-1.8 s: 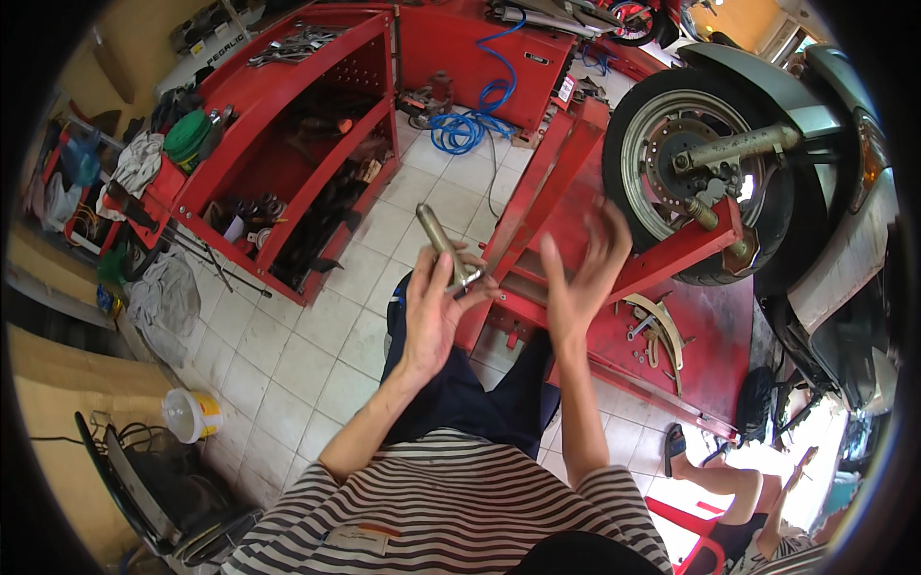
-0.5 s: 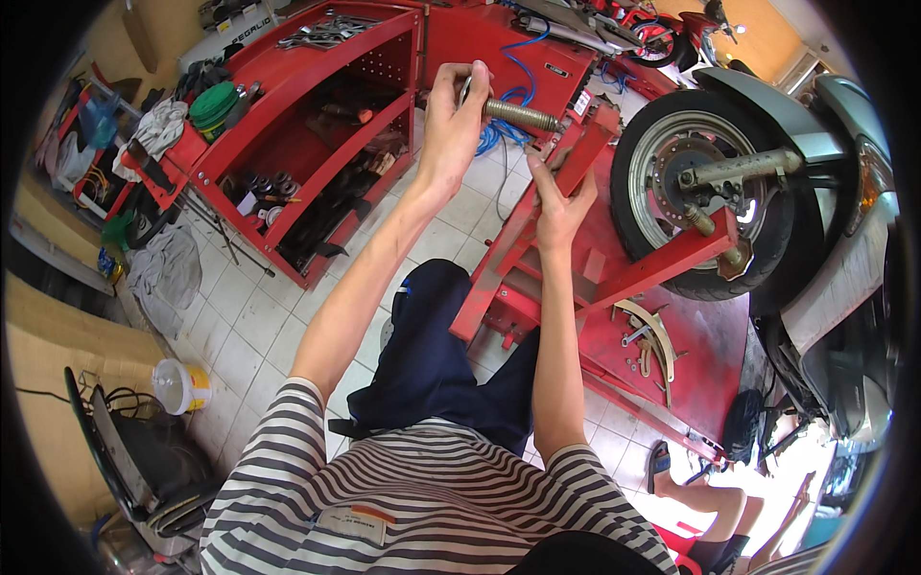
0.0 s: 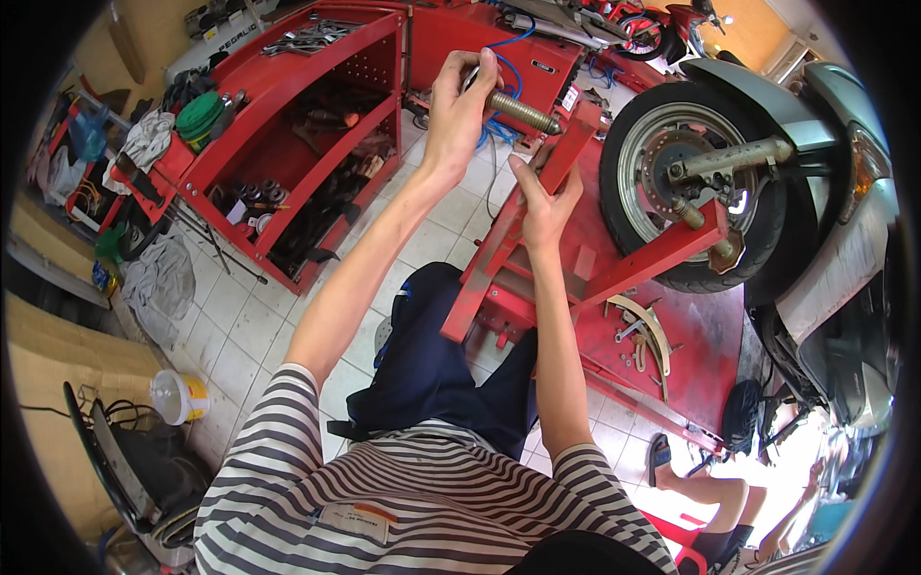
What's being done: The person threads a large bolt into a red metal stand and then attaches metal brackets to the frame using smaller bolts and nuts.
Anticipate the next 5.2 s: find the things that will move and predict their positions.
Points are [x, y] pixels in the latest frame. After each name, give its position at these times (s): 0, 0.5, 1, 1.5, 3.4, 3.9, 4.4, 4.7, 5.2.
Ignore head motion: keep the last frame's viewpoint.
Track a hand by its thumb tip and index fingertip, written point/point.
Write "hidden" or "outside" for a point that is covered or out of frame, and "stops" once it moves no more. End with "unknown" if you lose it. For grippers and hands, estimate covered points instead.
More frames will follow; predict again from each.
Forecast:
left hand: [489, 54]/[498, 73] [491, 44]/[498, 58] [481, 50]/[490, 67] [473, 46]/[488, 63] [486, 85]/[492, 81] [469, 105]/[488, 90] [470, 82]/[497, 68] [475, 46]/[509, 56] [489, 59]/[498, 87]
right hand: [514, 158]/[534, 149] [510, 157]/[532, 149] [518, 141]/[539, 135] [518, 148]/[533, 140] [536, 107]/[545, 114] [534, 109]/[543, 114] [533, 102]/[541, 107] [535, 107]/[550, 107] [528, 111]/[555, 102]

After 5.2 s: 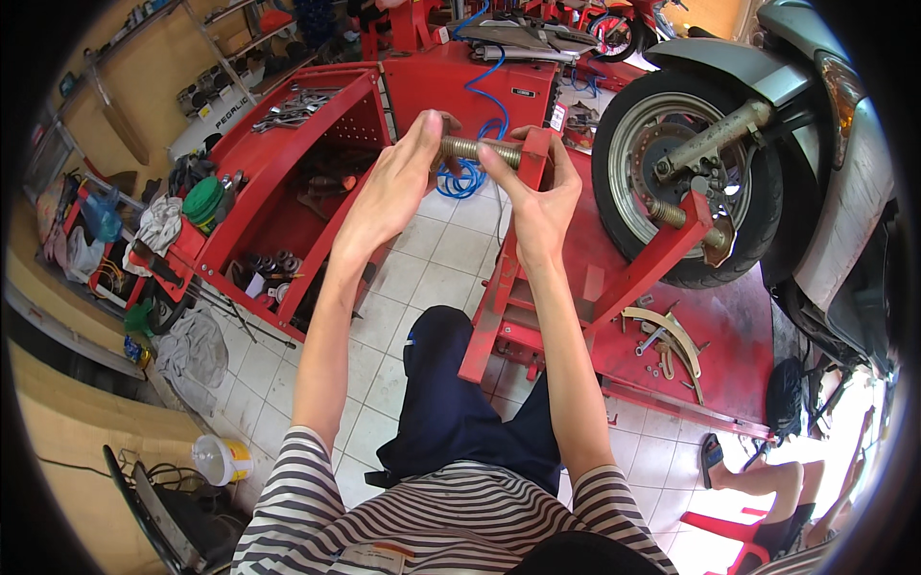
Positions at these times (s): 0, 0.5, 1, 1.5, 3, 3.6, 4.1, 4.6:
left hand: [433, 112]/[457, 134] [420, 120]/[457, 131] [416, 127]/[444, 105] [429, 130]/[455, 107] [428, 125]/[449, 142] [433, 121]/[447, 131] [434, 124]/[450, 127] [439, 117]/[451, 142]
right hand: [484, 153]/[511, 136] [483, 150]/[506, 129] [483, 148]/[495, 145] [479, 147]/[502, 136] [477, 148]/[523, 123] [479, 154]/[537, 128] [482, 150]/[531, 124] [484, 152]/[533, 131]

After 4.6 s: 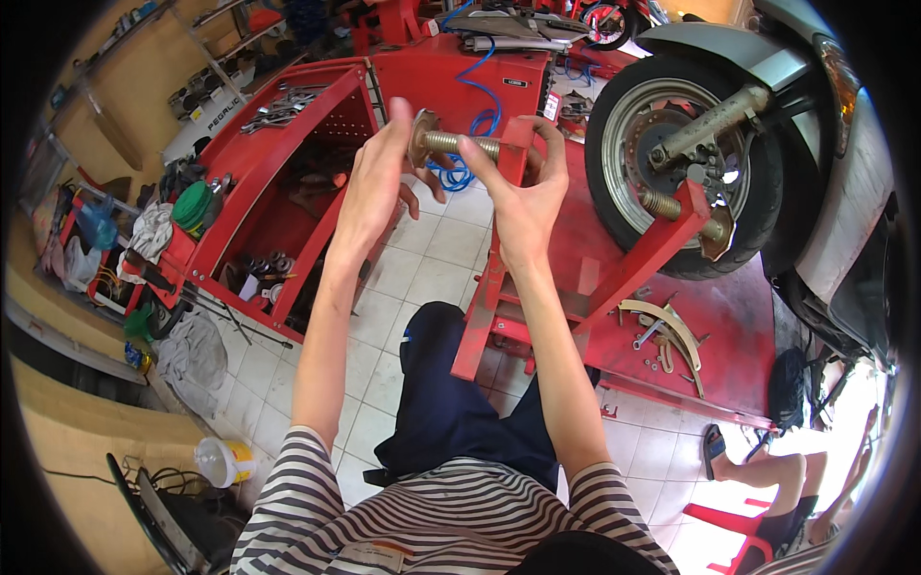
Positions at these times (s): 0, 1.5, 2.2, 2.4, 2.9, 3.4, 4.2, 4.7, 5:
left hand: [417, 110]/[433, 135] [422, 119]/[441, 114] [380, 120]/[403, 123] [411, 106]/[419, 115] [414, 117]/[422, 121] [404, 112]/[396, 103] [389, 141]/[428, 172] [374, 111]/[425, 142] [389, 145]/[430, 167]
right hand: [465, 145]/[518, 121] [456, 158]/[521, 122] [459, 165]/[526, 118] [460, 163]/[528, 119] [466, 167]/[528, 119] stops

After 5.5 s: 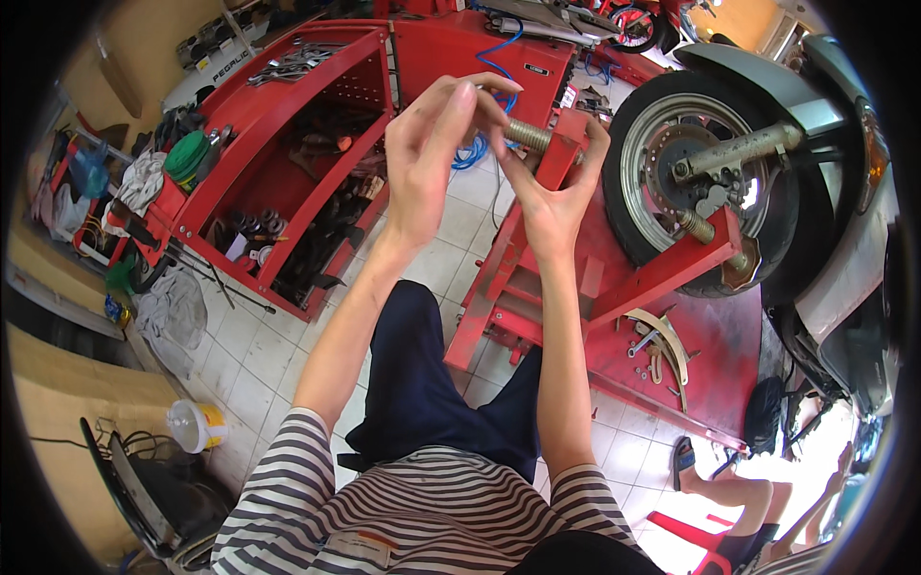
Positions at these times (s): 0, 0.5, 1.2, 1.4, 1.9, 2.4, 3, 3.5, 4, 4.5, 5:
left hand: [460, 84]/[503, 111] [438, 150]/[454, 153] [437, 93]/[500, 135] [441, 121]/[488, 161] [470, 62]/[513, 111] [441, 110]/[463, 125] [456, 57]/[478, 74] [456, 82]/[493, 104] [452, 72]/[471, 102] [469, 79]/[482, 113] [475, 94]/[476, 118]
right hand: [502, 153]/[568, 117] [499, 152]/[563, 116] [505, 158]/[566, 122] [507, 158]/[568, 123] [507, 154]/[571, 119] [503, 154]/[568, 120] [504, 153]/[569, 119] [505, 152]/[552, 121] [505, 155]/[522, 145] stops

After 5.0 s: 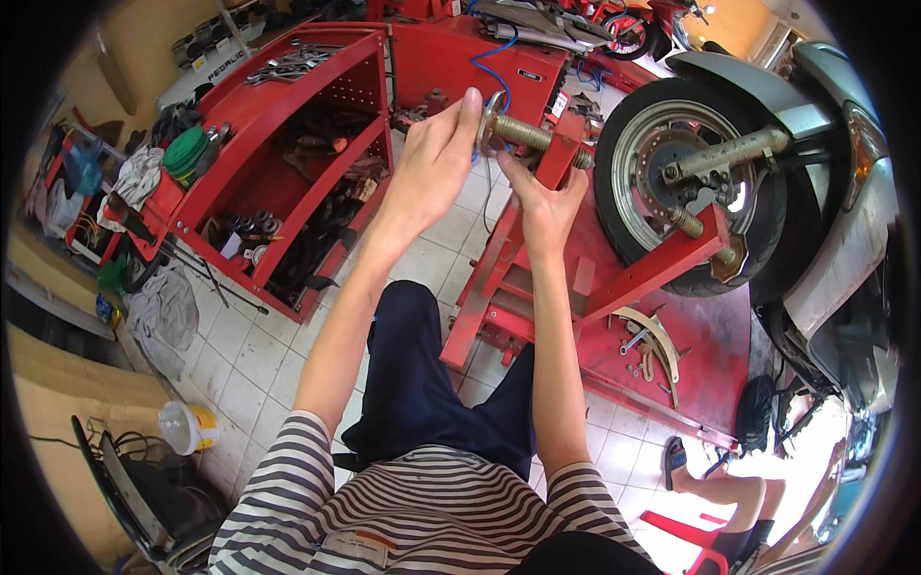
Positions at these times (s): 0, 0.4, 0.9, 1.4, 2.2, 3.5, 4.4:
left hand: [478, 97]/[477, 120] [463, 92]/[473, 99] [489, 96]/[500, 108] [466, 107]/[472, 144] [479, 131]/[464, 128] [482, 62]/[503, 68] [489, 67]/[495, 79]

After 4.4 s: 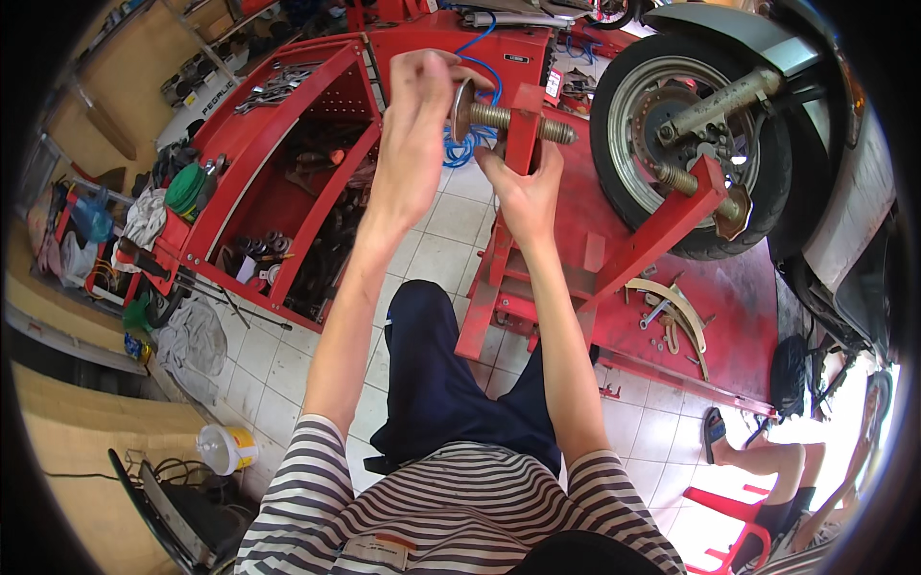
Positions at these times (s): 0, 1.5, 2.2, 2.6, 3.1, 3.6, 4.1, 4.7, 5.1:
left hand: [428, 57]/[446, 67] [446, 97]/[469, 127] [446, 145]/[454, 144] [452, 79]/[480, 84] [447, 170]/[446, 168] [417, 291]/[419, 293] [430, 189]/[449, 199] [419, 106]/[437, 125] [388, 198]/[426, 215]
right hand: [482, 148]/[493, 140] [485, 145]/[492, 139] [476, 145]/[488, 138] [473, 147]/[487, 112] [471, 153]/[484, 129] [481, 148]/[501, 128] [482, 145]/[499, 123] [478, 149]/[493, 125] [475, 150]/[492, 128]

